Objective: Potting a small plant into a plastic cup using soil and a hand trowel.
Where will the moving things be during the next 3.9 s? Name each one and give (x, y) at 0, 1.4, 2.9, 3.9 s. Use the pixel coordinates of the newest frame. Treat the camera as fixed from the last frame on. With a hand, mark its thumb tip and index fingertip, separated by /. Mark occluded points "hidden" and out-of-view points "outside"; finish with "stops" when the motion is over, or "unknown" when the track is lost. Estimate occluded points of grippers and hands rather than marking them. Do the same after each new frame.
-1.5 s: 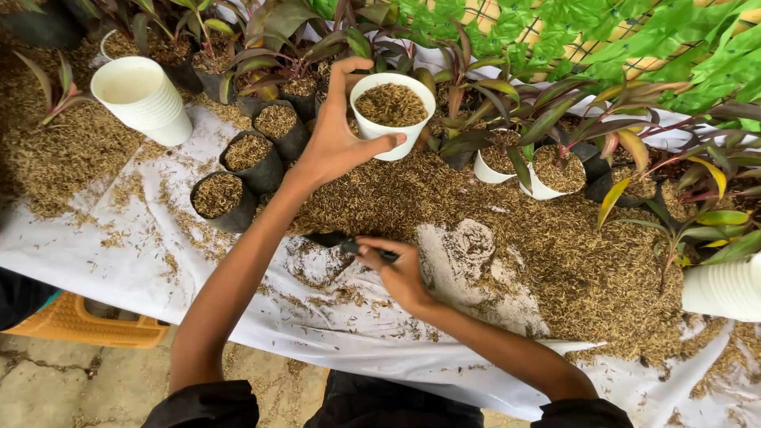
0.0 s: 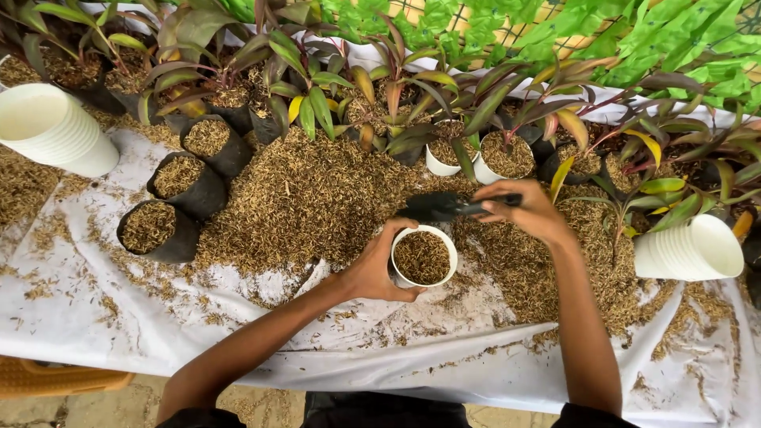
white plastic cup filled with soil: (422, 257) (415, 240) stops
black hand trowel: (455, 206) (423, 187) (467, 206) (464, 221)
left hand: (418, 292)/(413, 230) (415, 271)/(404, 215) (415, 273)/(399, 211) (424, 270)/(416, 207)
right hand: (485, 211)/(473, 199) (422, 188)/(420, 173) (493, 207)/(477, 191) (491, 228)/(471, 209)

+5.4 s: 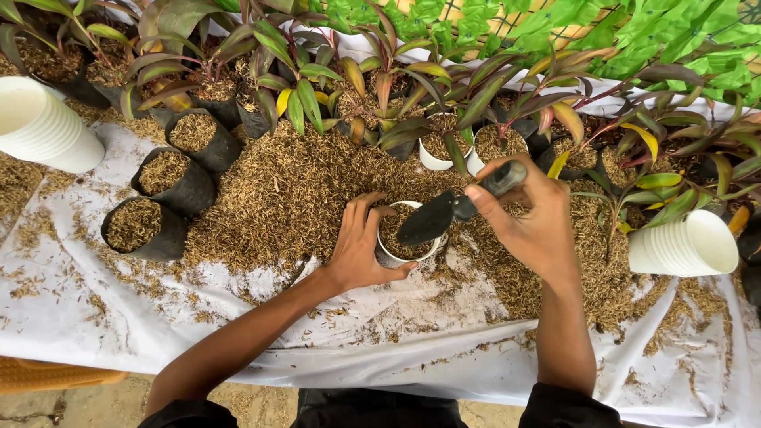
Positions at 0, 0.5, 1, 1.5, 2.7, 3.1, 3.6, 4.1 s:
black hand trowel: (458, 207) (437, 208) (446, 202) (453, 197) (437, 204) stops
right hand: (472, 194)/(479, 179) (449, 211)/(447, 199) (458, 195)/(462, 183) (461, 188)/(463, 181) (444, 204)/(446, 195) (439, 210)/(439, 207) (438, 209)/(442, 201) (442, 208)/(446, 200)

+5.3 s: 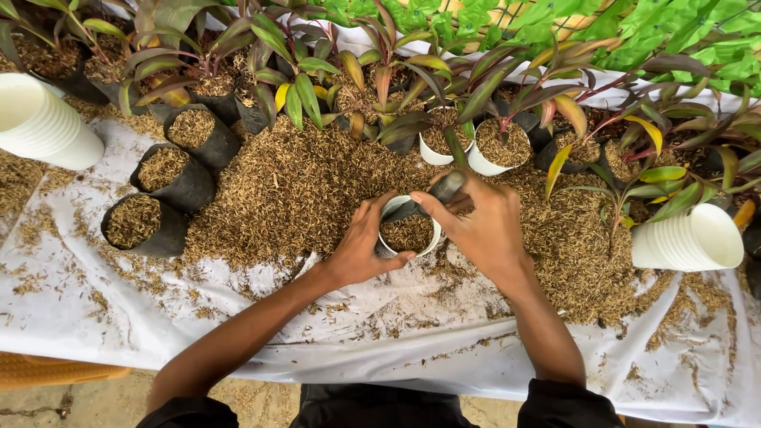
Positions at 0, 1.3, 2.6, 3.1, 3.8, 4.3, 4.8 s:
black hand trowel: (426, 201) (426, 199) (433, 195) (435, 199) (433, 204) (447, 205) (438, 200)
left hand: (411, 259)/(395, 195) (407, 245)/(387, 190) (407, 245)/(389, 206) (415, 256)/(395, 218) (413, 258)/(393, 209) (411, 259)/(394, 201) (407, 260)/(395, 195)
right hand: (421, 203)/(435, 192) (428, 208)/(435, 195) (439, 195)/(448, 187) (437, 198)/(450, 189) (433, 207)/(442, 200) (452, 192)/(464, 188) (440, 199)/(448, 191)

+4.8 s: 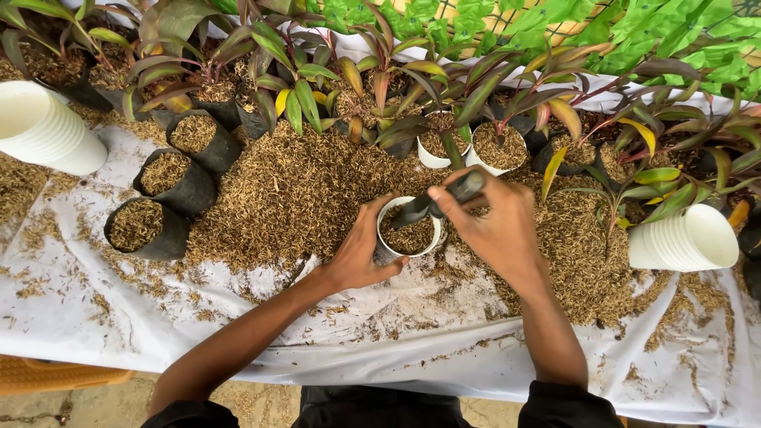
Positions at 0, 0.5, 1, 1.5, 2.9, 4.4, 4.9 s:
left hand: (405, 261)/(393, 197) (409, 264)/(389, 205) (408, 265)/(388, 212) (408, 264)/(394, 205) (411, 259)/(398, 199) (410, 258)/(393, 205) (410, 257)/(394, 206)
right hand: (437, 199)/(445, 192) (439, 201)/(446, 194) (449, 197)/(461, 191) (433, 202)/(440, 197) (443, 198)/(452, 191) (430, 214)/(431, 206) (436, 211)/(436, 199)

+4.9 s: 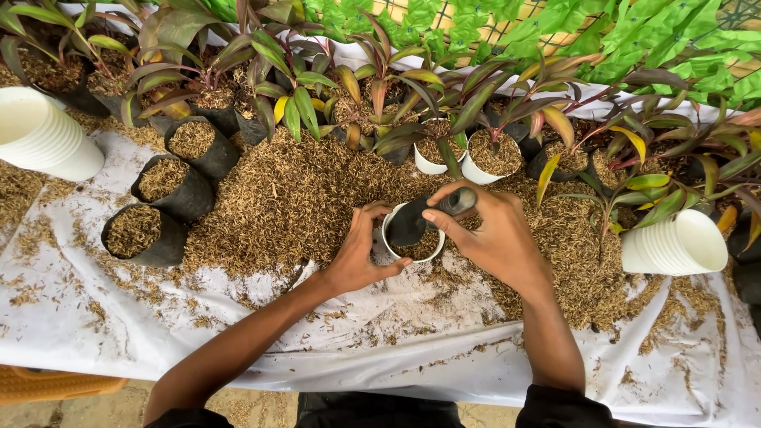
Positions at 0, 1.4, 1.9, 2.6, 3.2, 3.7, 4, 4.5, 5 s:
right hand: (433, 218)/(433, 206) (440, 210)/(449, 199) (429, 218)/(432, 209) (445, 203)/(454, 193) (431, 215)/(436, 209) (441, 215)/(444, 206) (431, 217)/(430, 208) (451, 212)/(453, 194) (437, 227)/(434, 212)

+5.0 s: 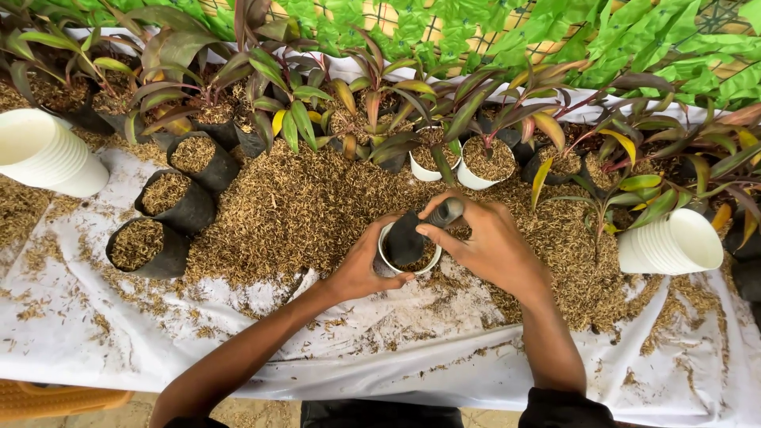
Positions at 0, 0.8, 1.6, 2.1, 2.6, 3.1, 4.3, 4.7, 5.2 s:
left hand: (410, 280)/(401, 221) (411, 282)/(396, 211) (413, 280)/(396, 210) (413, 278)/(397, 219) (412, 280)/(394, 216) (411, 280)/(387, 218) (412, 274)/(389, 212) (413, 276)/(389, 223) (413, 272)/(386, 224)
right hand: (429, 230)/(426, 216) (432, 247)/(422, 231) (415, 240)/(418, 227) (425, 234)/(433, 221) (435, 230)/(439, 215) (419, 235)/(421, 224) (417, 228)/(418, 217) (409, 232)/(413, 219) (411, 218)/(425, 209)

